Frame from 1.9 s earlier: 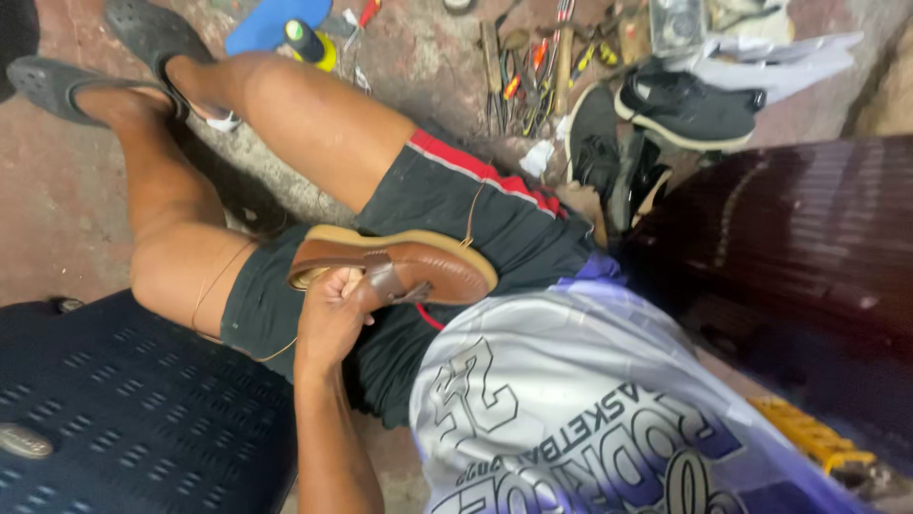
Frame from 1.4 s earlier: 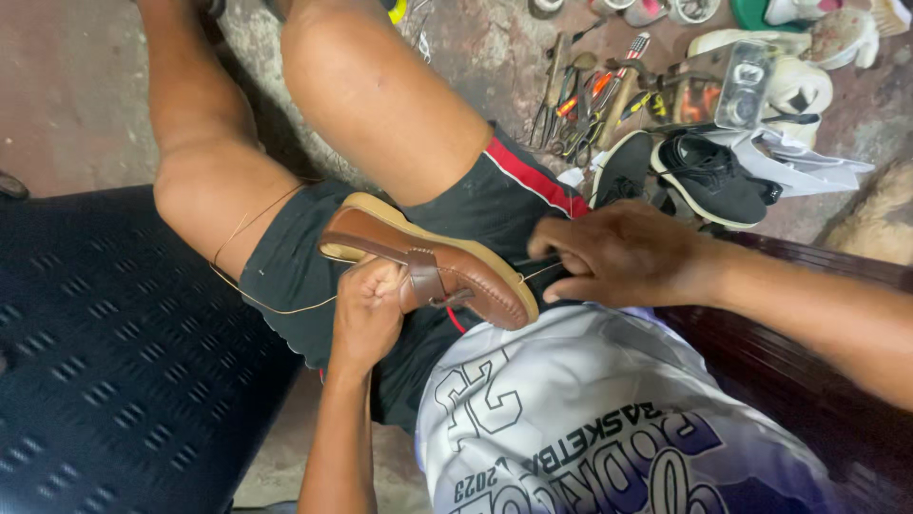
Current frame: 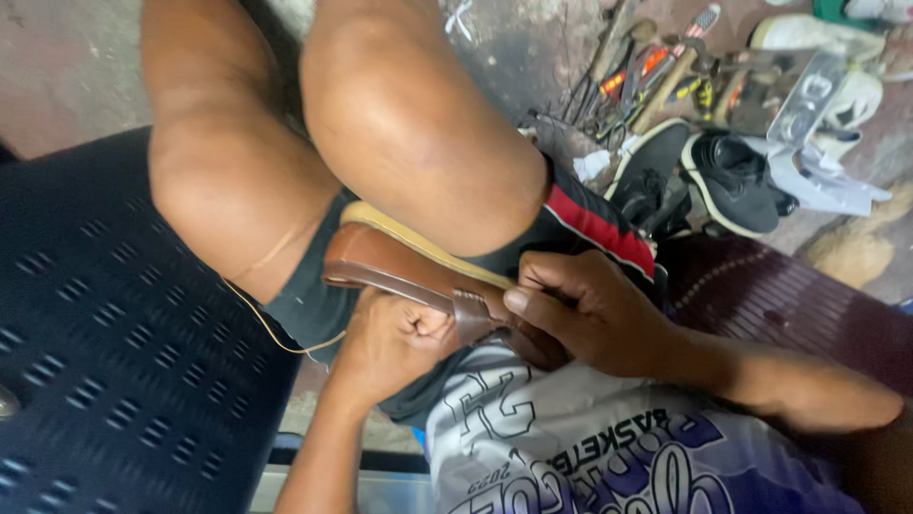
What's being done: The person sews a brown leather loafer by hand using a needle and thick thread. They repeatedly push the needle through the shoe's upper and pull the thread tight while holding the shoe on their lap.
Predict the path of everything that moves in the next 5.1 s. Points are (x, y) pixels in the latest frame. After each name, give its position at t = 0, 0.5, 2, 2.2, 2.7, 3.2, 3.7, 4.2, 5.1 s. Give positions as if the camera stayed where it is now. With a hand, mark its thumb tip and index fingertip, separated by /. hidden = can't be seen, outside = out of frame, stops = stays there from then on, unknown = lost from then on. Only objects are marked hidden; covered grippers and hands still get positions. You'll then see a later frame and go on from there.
brown leather loafer: (449, 284) (447, 279) (444, 288) (449, 287) (444, 286) (432, 275) (446, 286) stops
sewing awl needle: (549, 290) (575, 230) (568, 320) (567, 317) (571, 313) (572, 309) (573, 305) (567, 307) hidden
thick tan thread: (292, 348) (271, 335) (569, 268) stops
left hand: (465, 317)/(410, 330) (436, 309)/(391, 323) (493, 333)/(523, 336) (503, 336)/(536, 343) (504, 315)/(512, 316) (503, 310)/(503, 306) (515, 330)/(525, 330) (520, 331)/(531, 330) (525, 319)/(523, 314)
right hand: (513, 300)/(543, 323) (554, 268)/(587, 294) (592, 332)/(557, 307) (596, 331)/(553, 305) (603, 346)/(571, 306) (581, 354)/(567, 321) (594, 305)/(555, 301) (580, 303)/(548, 303) (591, 330)/(564, 312)

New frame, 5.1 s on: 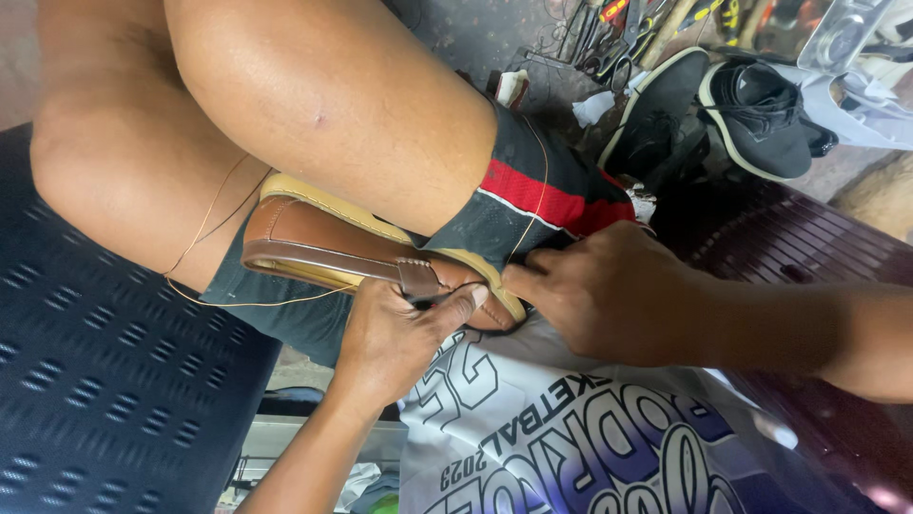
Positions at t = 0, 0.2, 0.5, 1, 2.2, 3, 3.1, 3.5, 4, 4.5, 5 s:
brown leather loafer: (388, 257) (391, 254) (394, 270) (423, 275) (411, 273) (430, 282) (422, 283) (402, 269) (401, 263) (374, 262) (385, 258)
sewing awl needle: hidden hidden hidden (562, 271) (535, 289) hidden hidden hidden (551, 273) (587, 271) (552, 279)
thick tan thread: (528, 228) (528, 228) (222, 333) (354, 351) (532, 246) (536, 238) (531, 236) (536, 232) (531, 245) (527, 275) (516, 291)
left hand: (480, 295)/(479, 289) (483, 291)/(482, 283) (348, 307)/(340, 300) (379, 350)/(323, 310) (435, 304)/(445, 294) (460, 306)/(463, 299) (458, 307)/(458, 296) (424, 305)/(429, 289) (400, 290)/(402, 279) (529, 326)/(508, 284) (481, 296)/(487, 252)
right hand: (558, 303)/(529, 284) (537, 299)/(516, 280) (543, 277)/(542, 284) (547, 287)/(541, 264) (573, 293)/(545, 281) (567, 326)/(544, 304) (565, 329)/(540, 300) (558, 317)/(541, 296) (571, 288)/(635, 253) (568, 293)/(642, 262) (539, 336)/(515, 263)

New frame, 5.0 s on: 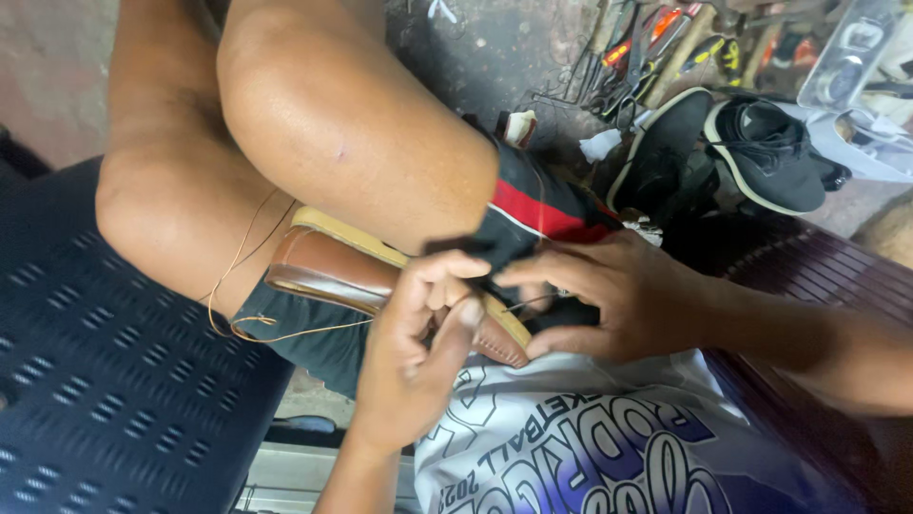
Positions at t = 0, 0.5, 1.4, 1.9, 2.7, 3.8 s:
brown leather loafer: (388, 280) (377, 287) (379, 290) (384, 283) (404, 292) (408, 298)
sewing awl needle: (545, 297) (608, 294) (562, 319) (542, 331) (538, 311) (540, 313)
thick tan thread: (506, 308) (526, 329) (513, 258) (515, 243) (271, 312) (524, 271)
left hand: (478, 315)/(483, 273) (484, 329)/(499, 256) (535, 374)/(467, 224) (505, 368)/(492, 269) (372, 344)/(319, 385) (404, 328)/(369, 332)
right hand: (533, 352)/(510, 283) (589, 340)/(598, 332) (783, 109)/(767, 78) (560, 327)/(530, 309) (501, 358)/(496, 292) (505, 364)/(491, 293)

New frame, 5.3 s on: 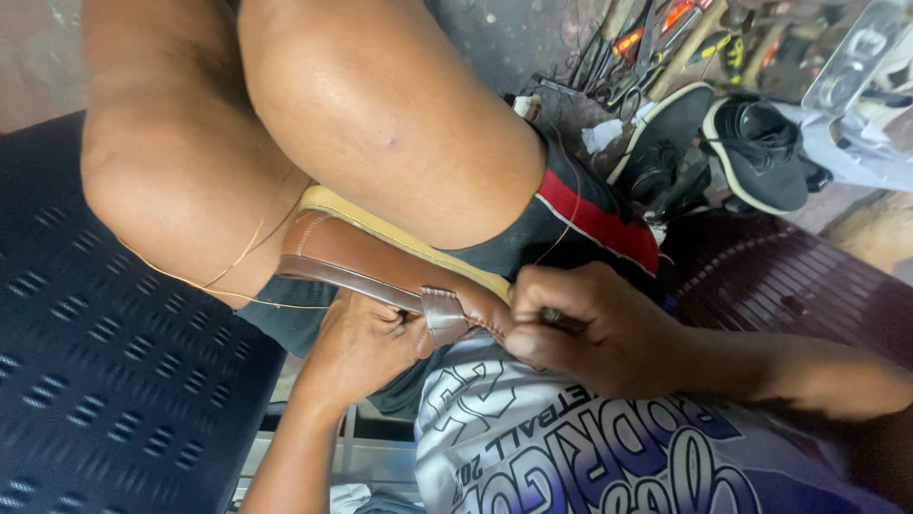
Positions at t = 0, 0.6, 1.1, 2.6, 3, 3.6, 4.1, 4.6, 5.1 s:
brown leather loafer: (411, 277) (420, 284) (431, 282) (421, 285) (420, 278) (426, 287) (428, 283) (429, 283) (436, 289)
sewing awl needle: (553, 317) (514, 283) (643, 271) hidden hidden (553, 306) (553, 303) stops
thick tan thread: (553, 246) (262, 307) (563, 282) (557, 259) (557, 259) (557, 259) (557, 259) (557, 259) (345, 352)
left hand: (443, 312)/(449, 296) (420, 315)/(432, 296) (467, 315)/(470, 318) (476, 307)/(484, 307) (476, 304)/(484, 305) (466, 321)/(481, 312) (478, 319)/(486, 313) (488, 307)/(487, 319) (236, 364)/(246, 383)
right hand: (514, 344)/(546, 341) (477, 290)/(506, 312) (627, 234)/(600, 245) (602, 360)/(567, 302) (592, 335)/(547, 290) (599, 310)/(538, 295) (601, 333)/(547, 303) (568, 337)/(539, 294) (576, 299)/(580, 290)

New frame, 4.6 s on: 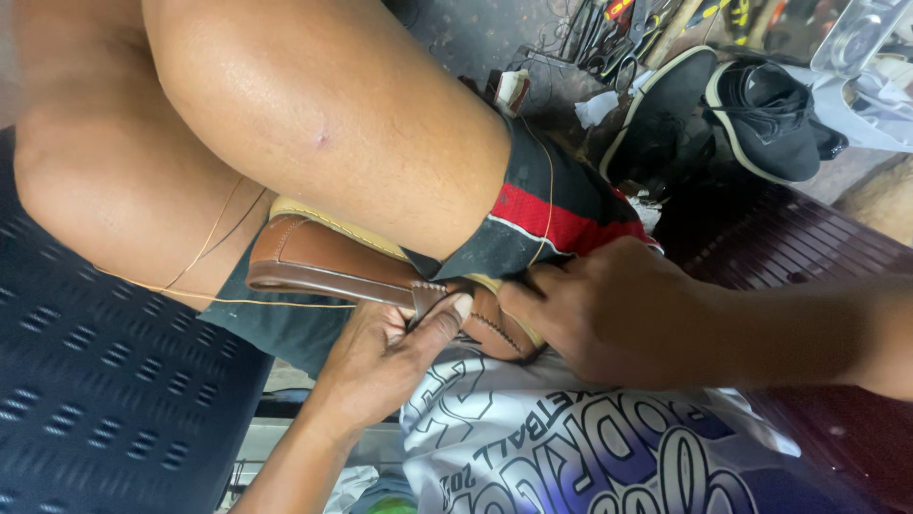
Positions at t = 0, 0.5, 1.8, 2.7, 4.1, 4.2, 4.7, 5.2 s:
brown leather loafer: (399, 281) (409, 286) (410, 291) (412, 293) (414, 302) (414, 302) (404, 287) (382, 309)
sewing awl needle: (532, 293) (532, 290) (529, 305) hidden (596, 273) (582, 287) (575, 311) (627, 293)
thick tan thread: (544, 240) (312, 360) (533, 248) (527, 260) (537, 284) (536, 292) (537, 290) (548, 339)
left hand: (463, 304)/(464, 315) (199, 377)/(214, 395) (414, 310)/(410, 322) (449, 319)/(451, 308) (344, 340)/(340, 320) (392, 354)/(376, 334) (508, 311)/(510, 295) (525, 378)/(536, 264)
right hand: (549, 331)/(517, 287) (555, 291)/(559, 282) (549, 309)/(541, 298) (570, 344)/(536, 314) (607, 291)/(679, 251) (588, 309)/(662, 264) (572, 368)/(548, 284) (591, 340)/(590, 324)

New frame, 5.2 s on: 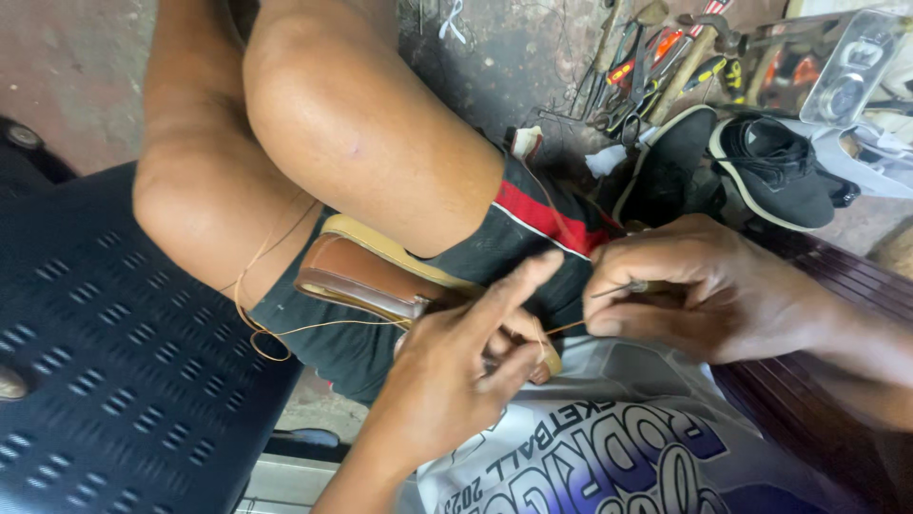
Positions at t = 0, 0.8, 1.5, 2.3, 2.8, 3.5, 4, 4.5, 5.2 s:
brown leather loafer: (417, 293) (429, 283) (457, 304) (475, 282) (462, 293) (461, 293) (457, 297) (449, 299) (439, 286)
sewing awl needle: (631, 287) (601, 307) (582, 320) (603, 284) (587, 305) (579, 299) (579, 299) (608, 313) (582, 283)
thick tan thread: (559, 328) (536, 284) (528, 248) (406, 342) (526, 239) (339, 316) (525, 240) (566, 303) (544, 293)
left hand: (536, 361)/(547, 255) (571, 353)/(513, 206) (416, 328)/(421, 307) (419, 356)/(394, 343) (388, 337)/(393, 327) (257, 364)/(211, 348) (444, 335)/(437, 319) (432, 321)/(384, 330) (334, 300)/(348, 326)
right hand: (598, 328)/(598, 316) (655, 240)/(641, 217) (561, 370)/(537, 297) (562, 334)/(557, 270) (548, 356)/(535, 294) (546, 345)/(536, 289) (547, 353)/(531, 297) (611, 367)/(561, 255) (559, 301)/(578, 296)

